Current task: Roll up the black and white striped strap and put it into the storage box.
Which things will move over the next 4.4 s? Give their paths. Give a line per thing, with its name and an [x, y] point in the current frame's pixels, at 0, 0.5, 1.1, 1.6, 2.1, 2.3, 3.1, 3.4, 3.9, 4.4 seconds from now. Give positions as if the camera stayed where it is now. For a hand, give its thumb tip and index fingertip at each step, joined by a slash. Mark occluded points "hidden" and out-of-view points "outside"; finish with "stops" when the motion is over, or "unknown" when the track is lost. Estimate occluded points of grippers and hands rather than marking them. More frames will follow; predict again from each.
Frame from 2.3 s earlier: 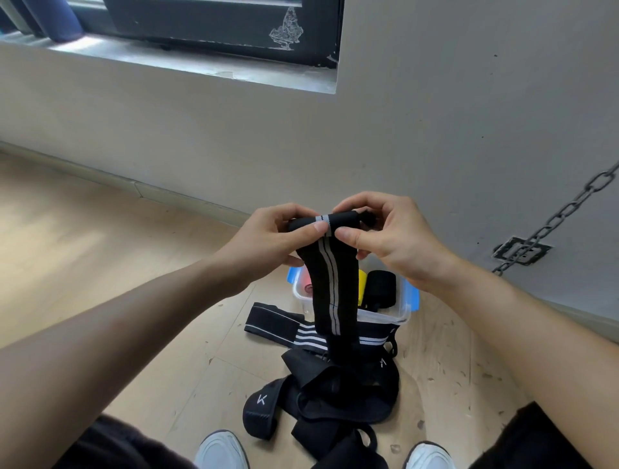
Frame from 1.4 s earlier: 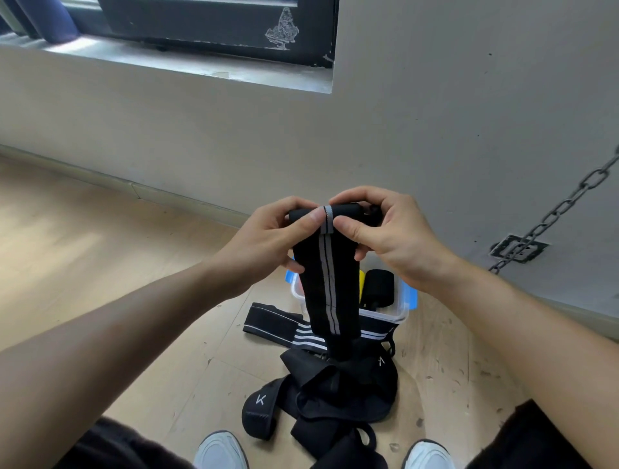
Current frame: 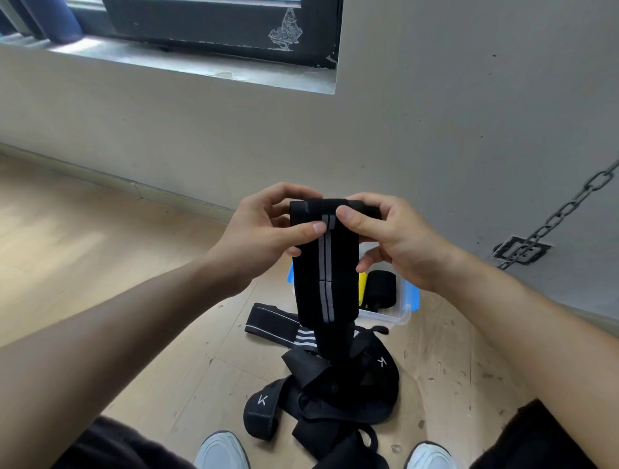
left hand: [319, 227]/[320, 203] [314, 210]/[321, 217] [325, 222]/[322, 197] [313, 209]/[320, 218] [326, 239]/[320, 199] [327, 227]/[331, 212] [329, 234]/[335, 216] [319, 219]/[330, 220] [321, 207]/[331, 217] [322, 221]/[328, 208]
right hand: [340, 211]/[331, 217] [339, 236]/[332, 205] [343, 205]/[327, 213] [339, 236]/[329, 203] [337, 224]/[330, 207] [338, 230]/[333, 199] [348, 202]/[332, 203] [335, 239]/[339, 165] [337, 229]/[336, 189] [333, 240]/[331, 188]

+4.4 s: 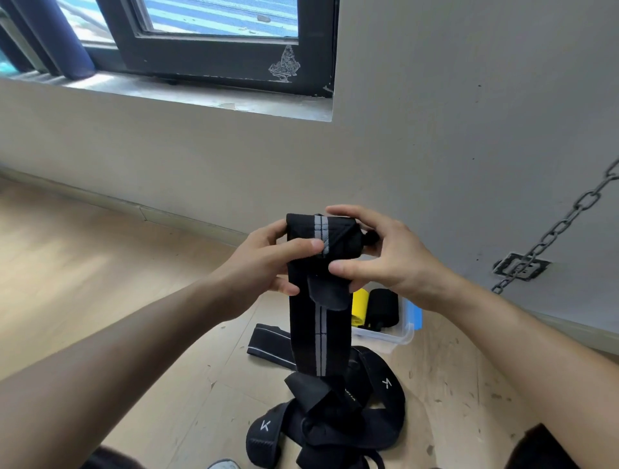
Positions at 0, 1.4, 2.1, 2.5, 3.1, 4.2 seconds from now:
black strap with white stripes: [322, 266] [327, 262] [322, 262] [328, 258] [325, 250] [334, 240]
left hand: [322, 246]/[327, 232] [324, 255]/[332, 238] [321, 265]/[319, 227] [330, 243]/[334, 234] [327, 264]/[317, 215] [330, 245]/[323, 216]
right hand: [333, 263]/[329, 213] [340, 251]/[336, 225] [337, 241]/[326, 232] [341, 251]/[336, 215] [342, 229]/[332, 221] [354, 213]/[335, 225]

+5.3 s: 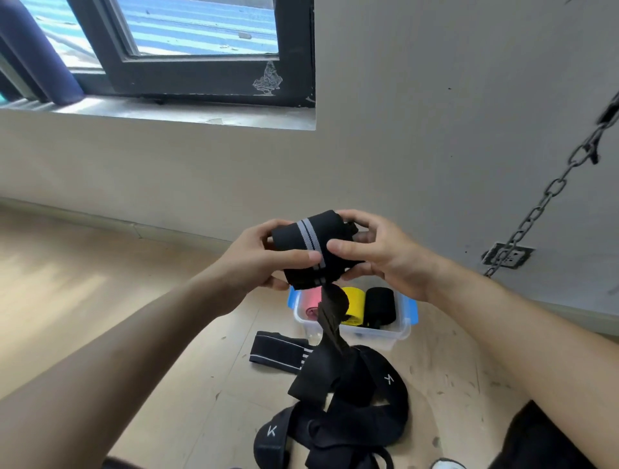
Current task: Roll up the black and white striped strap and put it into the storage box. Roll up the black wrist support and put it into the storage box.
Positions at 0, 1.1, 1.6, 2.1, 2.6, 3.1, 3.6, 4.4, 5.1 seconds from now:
black strap with white stripes: [311, 248] [297, 233] [312, 235] [327, 254] [344, 277] [333, 310] [329, 314] [325, 317] [326, 320]
black wrist support with yellow lettering: [319, 369] [319, 369] [319, 369] [319, 369] [319, 369] [319, 369] [319, 369] [319, 369] [333, 394]
left hand: [314, 256]/[311, 235] [296, 232]/[300, 226] [330, 258]/[294, 228] [328, 273]/[305, 265] [310, 318]/[307, 306] [318, 322]/[304, 305] [319, 324]/[307, 311] [316, 329]/[309, 318] [322, 404]/[322, 375]
right hand: [329, 246]/[325, 219] [336, 223]/[336, 228] [328, 242]/[330, 232] [327, 258]/[337, 242] [343, 281]/[344, 261] [332, 321]/[332, 302] [337, 311]/[329, 293] [333, 315]/[328, 307] [354, 396]/[342, 358]

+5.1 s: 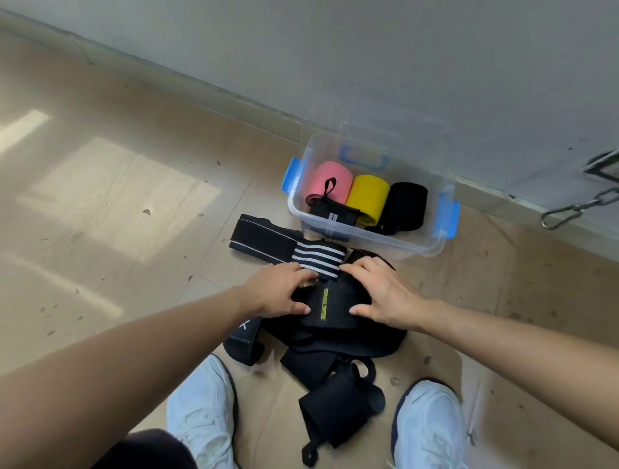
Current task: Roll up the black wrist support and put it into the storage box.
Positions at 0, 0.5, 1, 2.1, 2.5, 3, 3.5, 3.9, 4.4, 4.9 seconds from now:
black wrist support with yellow lettering: [324, 305] [291, 281] [290, 273] [287, 253] [284, 262] [260, 273] [242, 277] [297, 263] [261, 267] [206, 249]
black wrist wrap with white label: [366, 266] [366, 266] [366, 266] [357, 307] [421, 284] [456, 265] [484, 166] [489, 277] [374, 262] [298, 232]
black support strap with K logo: [372, 338] [372, 338] [349, 348] [362, 352] [376, 376] outside stops
left hand: [309, 308]/[314, 276] [264, 273]/[267, 258] [275, 260]/[271, 254] [274, 237]/[272, 230] [300, 240]/[302, 225] [292, 238]/[322, 103] [280, 243]/[282, 218] [367, 233]/[388, 146] [288, 198]/[268, 192] [221, 188]/[192, 186]
right hand: [348, 307]/[342, 263] [383, 316]/[368, 271] [361, 336]/[350, 319] [355, 312]/[357, 296] [416, 266]/[404, 257] [502, 240]/[485, 241] [568, 131]/[559, 130] [447, 217]/[430, 220] [459, 264]/[450, 245] [493, 250]/[456, 246]

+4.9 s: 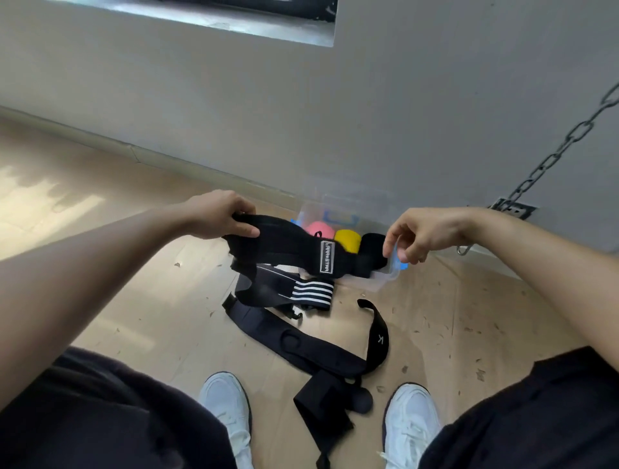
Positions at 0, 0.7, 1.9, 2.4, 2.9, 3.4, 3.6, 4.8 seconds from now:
black wrist support with yellow lettering: [248, 266] [279, 268] [239, 253] [277, 218] [307, 190] [304, 208] [292, 216] [296, 265]
black wrist wrap with white label: [302, 250] [323, 270] [329, 244] [355, 241] [327, 244] [346, 227] [363, 237] [362, 280]
left hand: [257, 232]/[242, 230] [289, 251]/[286, 248] [232, 247]/[251, 217] [273, 203]/[276, 189] [291, 154]/[311, 164] [297, 185]/[308, 193] [289, 191]/[300, 194] [316, 242]/[329, 252]
right hand: [410, 258]/[390, 258] [324, 262]/[318, 245] [395, 231]/[388, 229] [355, 201]/[349, 200] [333, 192]/[324, 194] [361, 165]/[353, 169] [361, 175]/[352, 192] [324, 263]/[342, 256]

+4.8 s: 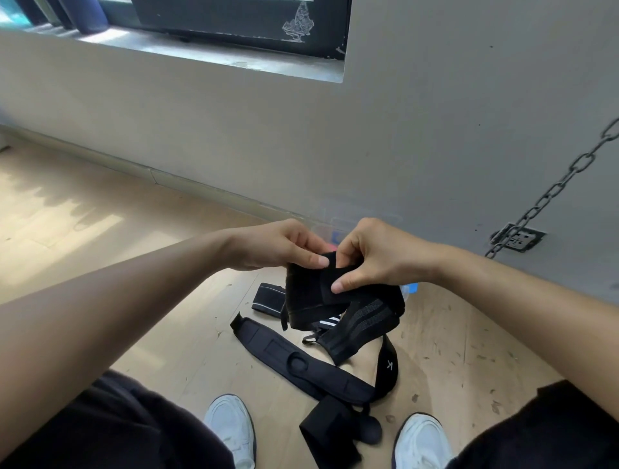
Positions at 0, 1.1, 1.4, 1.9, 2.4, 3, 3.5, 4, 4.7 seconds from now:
black wrist support with yellow lettering: [305, 288] [291, 278] [298, 277] [313, 296] [332, 274] [327, 245] [340, 204] [322, 226] [340, 224]
black wrist wrap with white label: [369, 305] [370, 297] [365, 300] [395, 305] [370, 305] [354, 341] stops
left hand: [324, 266]/[337, 276] [316, 264]/[326, 262] [329, 281]/[327, 266] [293, 295]/[279, 287] [326, 260]/[334, 262] [330, 227]/[331, 230] [319, 191]/[317, 181] [305, 206]/[311, 189] [329, 194]/[333, 198]
right hand: [332, 287]/[350, 280] [335, 279]/[344, 273] [333, 270]/[347, 272] [376, 284]/[374, 286] [354, 261]/[365, 268] [357, 234]/[343, 232] [351, 200]/[350, 183] [329, 191]/[317, 209] [349, 193]/[343, 191]

